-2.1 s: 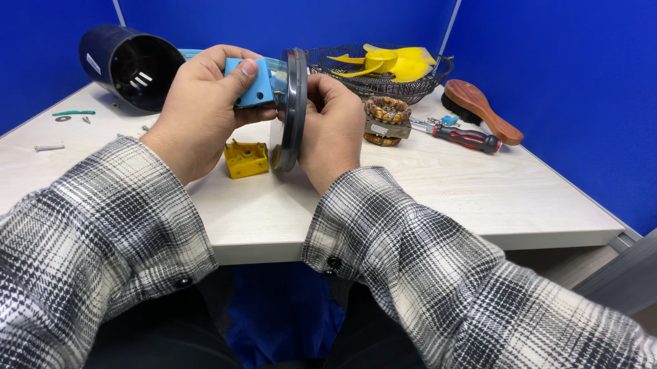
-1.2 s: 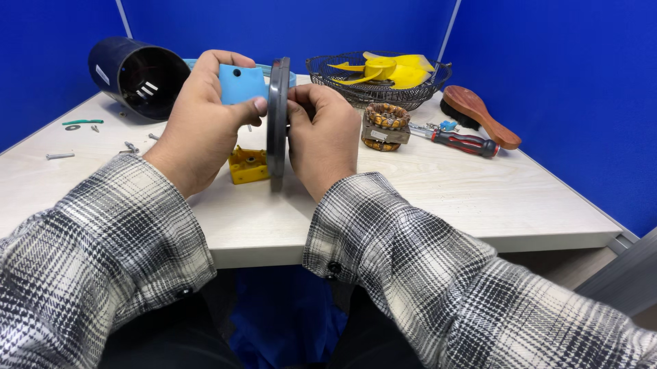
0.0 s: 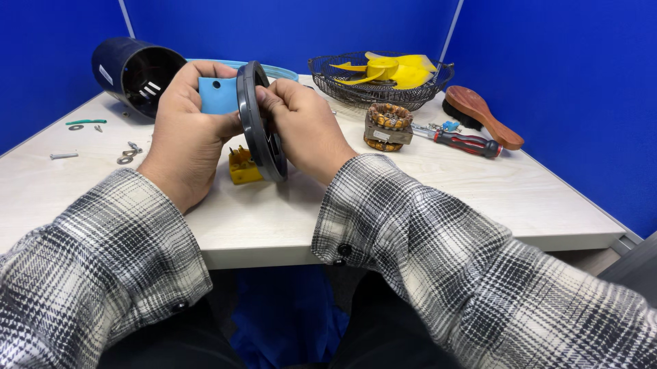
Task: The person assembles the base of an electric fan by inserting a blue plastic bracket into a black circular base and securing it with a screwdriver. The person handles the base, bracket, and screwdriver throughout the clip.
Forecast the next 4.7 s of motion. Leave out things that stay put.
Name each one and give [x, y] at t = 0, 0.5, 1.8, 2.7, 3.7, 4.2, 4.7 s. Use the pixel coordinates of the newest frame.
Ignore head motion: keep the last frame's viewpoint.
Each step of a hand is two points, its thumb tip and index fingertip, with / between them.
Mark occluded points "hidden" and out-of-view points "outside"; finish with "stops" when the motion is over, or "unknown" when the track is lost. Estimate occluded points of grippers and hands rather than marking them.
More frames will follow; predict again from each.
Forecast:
black circular fan base: [262, 122] [246, 124] [265, 125] [278, 130] [290, 129] [288, 131] [232, 120]
blue plastic bracket: [219, 95] [198, 99] [227, 95] [253, 109] [257, 94] [267, 92] [184, 94]
silver screw: hidden [249, 109] hidden hidden hidden hidden [236, 103]
left hand: [253, 113]/[235, 73] [227, 115]/[220, 79] [248, 108]/[242, 88] [260, 132]/[257, 81] [265, 123]/[266, 58] [266, 105]/[277, 60] [218, 109]/[204, 72]
right hand: [259, 92]/[260, 115] [261, 107]/[255, 111] [266, 110]/[274, 109] [276, 116]/[279, 122] [288, 114]/[286, 117] [300, 107]/[292, 122] [241, 101]/[235, 95]

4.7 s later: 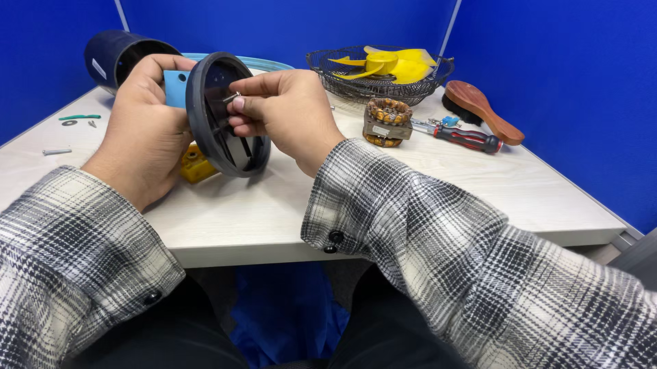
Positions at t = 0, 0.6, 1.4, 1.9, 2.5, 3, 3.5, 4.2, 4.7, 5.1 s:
black circular fan base: [227, 116] [226, 119] [233, 118] [251, 115] [266, 124] [253, 107] [65, 58] [242, 121] stops
blue plastic bracket: [177, 88] [178, 92] [182, 89] [193, 94] [238, 122] [176, 108] [4, 93] [61, 95] [99, 100] [106, 97]
yellow plastic gear housing: [198, 165] [198, 165] [198, 165] [198, 165] [198, 165] [198, 165] [198, 165] [76, 157] [91, 149] [78, 143]
silver screw: [231, 97] [231, 108] hidden hidden hidden hidden [294, 141] hidden hidden hidden
left hand: [212, 104]/[197, 66] [215, 113]/[197, 70] [221, 102]/[208, 74] [198, 96]/[214, 78] [243, 71]/[279, 101] [211, 104]/[212, 101] [16, 61]/[18, 72] [83, 121]/[43, 98] [98, 123]/[77, 118] [107, 131]/[95, 104]
right hand: [236, 95]/[230, 89] [235, 108]/[236, 105] [234, 90]/[237, 119] [260, 90]/[253, 115] [269, 94]/[280, 114] [326, 86]/[324, 91] [287, 130]/[304, 124] [285, 110]/[285, 122] stops

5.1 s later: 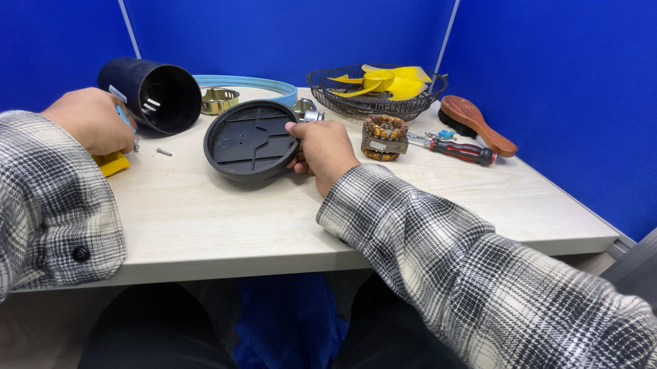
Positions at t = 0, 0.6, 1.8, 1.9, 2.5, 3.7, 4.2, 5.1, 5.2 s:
black circular fan base: [251, 139] [252, 139] [247, 164] [247, 164] [247, 164] [269, 133] [282, 114] stops
blue plastic bracket: [124, 116] [131, 108] [193, 109] [210, 109] [179, 102] [219, 137] [238, 113] [245, 110] [245, 111]
left hand: [124, 147]/[113, 122] [138, 137]/[141, 115] [229, 122]/[221, 90] [246, 128]/[238, 95] [225, 107]/[210, 92] [235, 100]/[233, 104] [233, 65]/[246, 93] [256, 113]/[247, 110] [253, 115]/[246, 112]
right hand: [290, 125]/[289, 137] [289, 124]/[288, 137] [288, 141]/[294, 124] [265, 134]/[273, 117] [258, 149]/[256, 144] [272, 128]/[266, 119] [287, 118]/[283, 116] [283, 119]/[284, 123] [283, 119]/[284, 125]

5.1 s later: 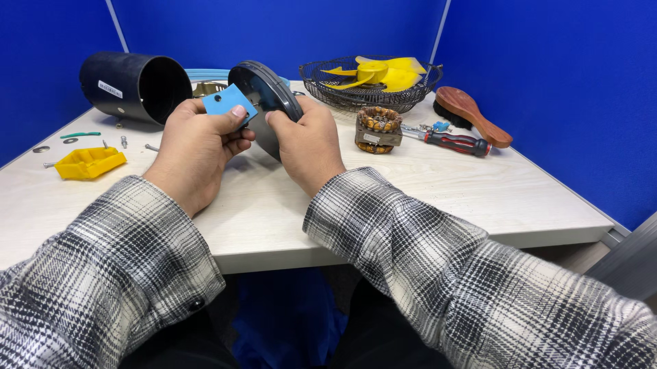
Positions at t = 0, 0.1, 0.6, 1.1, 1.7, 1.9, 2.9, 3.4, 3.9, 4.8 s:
black circular fan base: [265, 107] [265, 107] [261, 103] [258, 101] [236, 113] [236, 119] [233, 125] [231, 125] [226, 119] [232, 127]
blue plastic bracket: [229, 106] [229, 106] [225, 104] [225, 105] [198, 100] [183, 105] [193, 129] [190, 127] [185, 116] [176, 95]
red and black screwdriver: [449, 141] [449, 141] [449, 141] [449, 141] [449, 141] [449, 141] [421, 131] [416, 122] [290, 120] [304, 107]
silver screw: [257, 104] [257, 104] hidden hidden hidden hidden [225, 114] [222, 115] [214, 115] [227, 112]
left hand: [241, 108]/[231, 105] [238, 110]/[230, 108] [236, 106]/[227, 103] [242, 114]/[218, 100] [236, 83]/[209, 91] [223, 90]/[204, 97] [203, 85]/[200, 96] [200, 85]/[195, 93] [193, 77]/[186, 88] [212, 92]/[196, 90]
right hand: [269, 113]/[270, 118] [269, 114]/[271, 120] [264, 116]/[264, 118] [263, 122]/[258, 120] [229, 153]/[234, 125] [231, 147]/[228, 117] [426, 133]/[439, 133] [416, 119]/[431, 138] [295, 133]/[298, 107] [307, 112]/[311, 92]

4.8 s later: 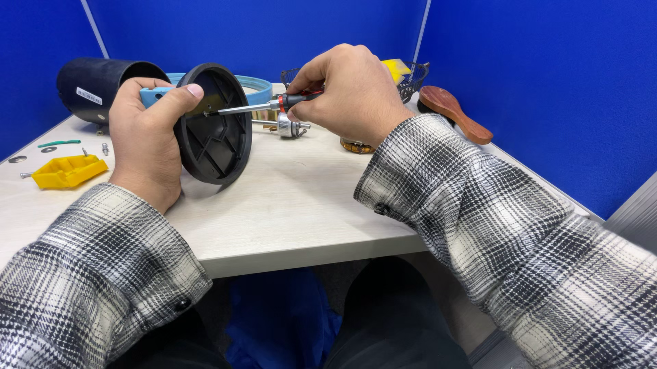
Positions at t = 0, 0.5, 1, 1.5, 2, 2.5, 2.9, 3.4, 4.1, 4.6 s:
black circular fan base: [212, 124] [215, 125] [216, 129] [211, 128] [199, 129] [196, 130] [194, 129] [178, 128] [167, 137] [171, 142]
blue plastic bracket: [155, 96] [157, 97] [159, 98] [160, 90] [148, 90] [146, 95] [143, 96] [123, 93] [111, 99] [120, 100]
red and black screwdriver: [285, 101] [287, 104] [287, 101] [287, 105] [279, 125] [282, 115] [276, 114] [266, 114] [246, 111] [253, 117]
silver screw: [208, 113] [210, 113] [211, 118] [210, 114] [198, 115] [197, 114] [195, 114] [179, 110] [167, 118] [168, 124]
left hand: [192, 92]/[175, 91] [194, 88]/[178, 89] [193, 91]/[182, 90] [190, 92]/[182, 87] [151, 78]/[163, 80] [174, 100]/[169, 83] [174, 99]/[166, 84] [160, 108]/[155, 79] [142, 109]/[150, 92] [150, 115]/[152, 94]
right hand: [290, 111]/[294, 91] [295, 114]/[296, 93] [292, 109]/[293, 88] [299, 117]/[300, 98] [281, 129]/[292, 144] [291, 133]/[284, 111] [274, 139]/[272, 90] [273, 130]/[269, 123] [257, 120]/[263, 131] [263, 123]/[268, 129]

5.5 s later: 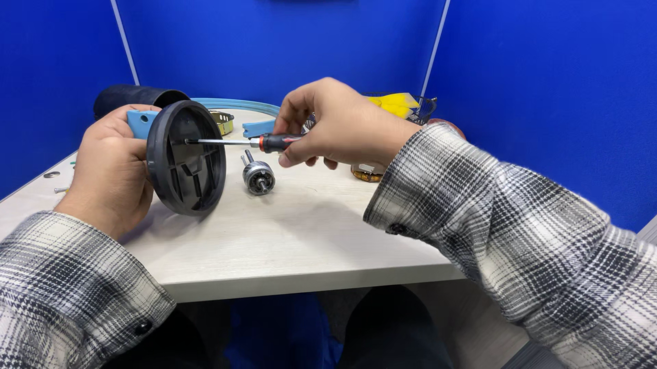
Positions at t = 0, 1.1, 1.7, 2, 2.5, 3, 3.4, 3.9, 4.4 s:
black circular fan base: [187, 158] [190, 160] [185, 154] [189, 157] [189, 157] [197, 159] [206, 161] [236, 141] [222, 159]
blue plastic bracket: [142, 123] [145, 125] [139, 120] [146, 118] [145, 120] [156, 119] [176, 116] [209, 94] [204, 111]
red and black screwdriver: [269, 144] [274, 154] [269, 150] [275, 144] [271, 146] [279, 150] [295, 163] [315, 163] [298, 171]
left hand: [170, 140]/[170, 116] [169, 140]/[171, 118] [162, 136]/[169, 111] [168, 135]/[173, 113] [166, 133]/[176, 116] [175, 138]/[182, 114] [198, 135]/[200, 117] [225, 105]/[228, 100] [217, 123]/[222, 108]
right hand: [284, 162]/[286, 146] [274, 155]/[288, 175] [286, 176]/[288, 153] [284, 156]/[281, 141] [279, 149]/[277, 145] [278, 161]/[273, 143] [292, 152]/[301, 172] [307, 177]/[303, 155] [299, 174]/[294, 185]

